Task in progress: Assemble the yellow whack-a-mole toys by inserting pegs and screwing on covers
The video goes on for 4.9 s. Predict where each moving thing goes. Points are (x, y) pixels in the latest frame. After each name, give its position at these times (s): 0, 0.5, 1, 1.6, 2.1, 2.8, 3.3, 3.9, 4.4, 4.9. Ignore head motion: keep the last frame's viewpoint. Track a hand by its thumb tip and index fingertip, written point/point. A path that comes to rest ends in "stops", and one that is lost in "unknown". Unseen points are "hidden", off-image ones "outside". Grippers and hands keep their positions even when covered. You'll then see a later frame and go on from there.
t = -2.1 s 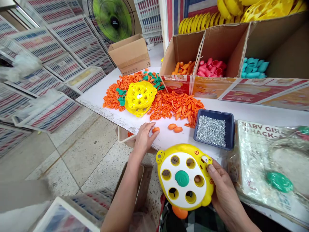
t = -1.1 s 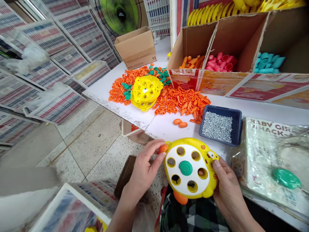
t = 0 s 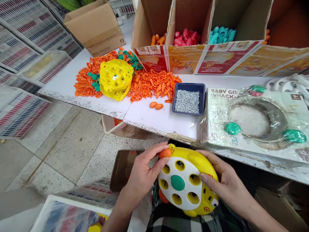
yellow chick whack-a-mole toy shell: (186, 181) (188, 177) (190, 178) (188, 176) (192, 177) (187, 172) (185, 149) (168, 145) (143, 134) (147, 137)
orange oval plastic foot: (165, 153) (169, 150) (170, 158) (170, 158) (187, 166) (180, 150) (155, 123) (138, 155) (127, 152) (131, 153)
left hand: (167, 158)/(169, 147) (169, 156)/(175, 144) (172, 161)/(174, 148) (174, 165)/(174, 152) (191, 175)/(189, 161) (180, 154)/(178, 153) (156, 124)/(161, 125) (142, 129)/(151, 116) (131, 122)/(132, 118) (137, 125)/(137, 122)
right hand: (198, 172)/(193, 153) (199, 174)/(196, 153) (203, 185)/(199, 158) (195, 177)/(187, 152) (191, 173)/(184, 157) (194, 161)/(186, 145) (217, 145)/(208, 117) (190, 141)/(181, 127) (172, 89)/(171, 92) (163, 99)/(164, 101)

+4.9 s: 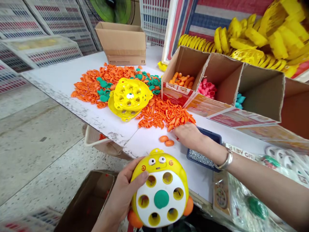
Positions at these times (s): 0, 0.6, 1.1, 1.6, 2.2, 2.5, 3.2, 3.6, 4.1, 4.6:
yellow chick whack-a-mole toy shell: (159, 190) (163, 188) (163, 186) (164, 187) (164, 187) (164, 188) (182, 208) outside outside outside
orange oval plastic foot: (134, 218) (139, 216) (139, 212) (142, 214) (141, 215) (140, 216) outside outside outside outside
orange plastic beak: hidden hidden hidden hidden hidden (175, 115) (190, 141) (208, 172) (222, 185) (212, 208)
left hand: (152, 170)/(146, 158) (156, 170)/(151, 160) (156, 168)/(150, 158) (157, 168)/(152, 159) (157, 168)/(152, 159) (156, 169)/(152, 159) (175, 182)/(169, 168) (192, 202)/(183, 183) (204, 215)/(193, 190) (203, 208)/(192, 187)
right hand: (178, 136)/(177, 137) (177, 126)/(178, 126) (183, 118)/(179, 118) (179, 121)/(176, 121) (177, 124)/(175, 124) (179, 118)/(175, 118) (201, 170)/(181, 167) (207, 178)/(201, 179) (218, 188)/(214, 188) (214, 211)/(204, 206)

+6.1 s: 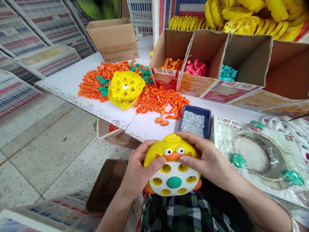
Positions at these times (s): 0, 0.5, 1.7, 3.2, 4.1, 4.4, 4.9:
yellow chick whack-a-mole toy shell: (172, 168) (160, 179) (174, 193) outside outside outside outside
orange oval plastic foot: (147, 189) (140, 200) (146, 215) hidden outside outside outside
orange plastic beak: (174, 157) (155, 174) (174, 175) (253, 217) (245, 210) (258, 219) (265, 230)
orange plastic crest: hidden hidden (168, 155) hidden (257, 173) (245, 192) (248, 200)
left hand: (165, 160)/(162, 147) (158, 180)/(156, 158) (176, 178)/(174, 166) (274, 231)/(242, 201) (264, 223)/(238, 198) outside/(251, 206) (264, 227)/(268, 222)
right hand: (177, 159)/(173, 137) (166, 161)/(158, 142) (169, 151)/(169, 156) (248, 146)/(241, 142) (264, 174)/(257, 170) (251, 201)/(245, 197) (255, 205)/(256, 206)

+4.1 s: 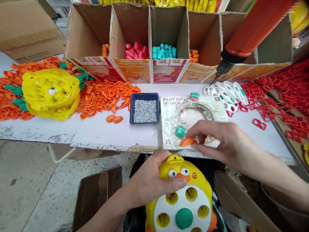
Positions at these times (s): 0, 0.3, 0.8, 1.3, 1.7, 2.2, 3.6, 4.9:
yellow chick whack-a-mole toy shell: (181, 199) (182, 207) (178, 215) (176, 210) (174, 208) (177, 213) (190, 199) (179, 176)
orange oval plastic foot: (149, 229) outside outside outside outside outside hidden (155, 212)
orange plastic beak: (182, 178) (189, 181) (193, 187) (180, 189) (174, 207) (184, 209) hidden (159, 152)
orange plastic crest: (187, 142) (180, 163) (185, 167) (177, 168) (169, 182) (181, 184) (199, 185) (153, 129)
left hand: (190, 183)/(180, 169) (196, 187)/(188, 171) (189, 187)/(195, 180) (178, 168)/(180, 177) (169, 186)/(160, 200) (169, 184)/(175, 189) (189, 202)/(186, 199) (146, 132)/(152, 140)
right hand: (191, 141)/(187, 140) (184, 168)/(181, 167) (190, 169)/(190, 170) (183, 170)/(177, 161) (177, 186)/(175, 183) (187, 186)/(189, 188) (193, 191)/(191, 189) (223, 172)/(193, 138)

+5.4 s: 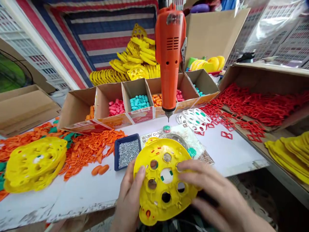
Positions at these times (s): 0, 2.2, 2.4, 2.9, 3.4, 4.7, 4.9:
yellow chick whack-a-mole toy shell: (165, 179) (138, 125) (138, 125) (138, 125) (138, 125) (177, 145) (176, 145)
orange hollow peg: hidden hidden hidden (70, 124) (103, 144) (166, 138) (166, 140)
pink hollow peg: hidden hidden hidden hidden (104, 113) (207, 140) (193, 136)
left hand: (142, 166)/(139, 159) (99, 116)/(98, 114) (99, 115)/(99, 112) (74, 123)/(76, 123) (109, 147)/(105, 135) (171, 138)/(164, 138) (163, 133)/(162, 131)
right hand: (191, 198)/(176, 175) (152, 97)/(150, 96) (132, 97)/(132, 100) (117, 116)/(113, 122) (106, 113)/(106, 114) (208, 139)/(205, 133) (193, 137)/(191, 132)

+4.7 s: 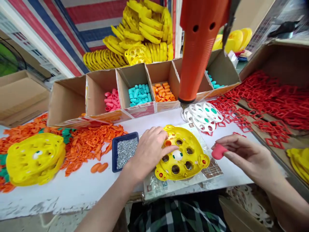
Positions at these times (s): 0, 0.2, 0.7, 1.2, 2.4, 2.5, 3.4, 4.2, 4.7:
yellow chick whack-a-mole toy shell: (180, 155) (180, 154) (179, 155) (179, 156) (176, 157) (177, 156) (174, 159) (175, 155) (175, 155)
orange hollow peg: (168, 143) (168, 145) (168, 145) (168, 145) (168, 145) (168, 146) (165, 148) (168, 151) (181, 140)
pink hollow peg: (219, 151) (202, 146) (185, 143) (181, 139) (186, 187) (188, 185) (183, 186) (169, 170) (175, 175)
left hand: (174, 143)/(165, 142) (165, 139)/(164, 135) (169, 146)/(167, 141) (171, 150)/(169, 145) (185, 185)/(190, 177) (184, 182)/(190, 176) (178, 184)/(184, 176) (171, 167)/(173, 161) (177, 173)/(182, 167)
right hand: (221, 151)/(218, 142) (201, 147)/(199, 141) (184, 145)/(183, 140) (180, 142)/(180, 139) (171, 145)/(169, 142) (170, 143)/(168, 145) (166, 148)/(171, 147) (172, 154)/(171, 145) (178, 140)/(185, 138)

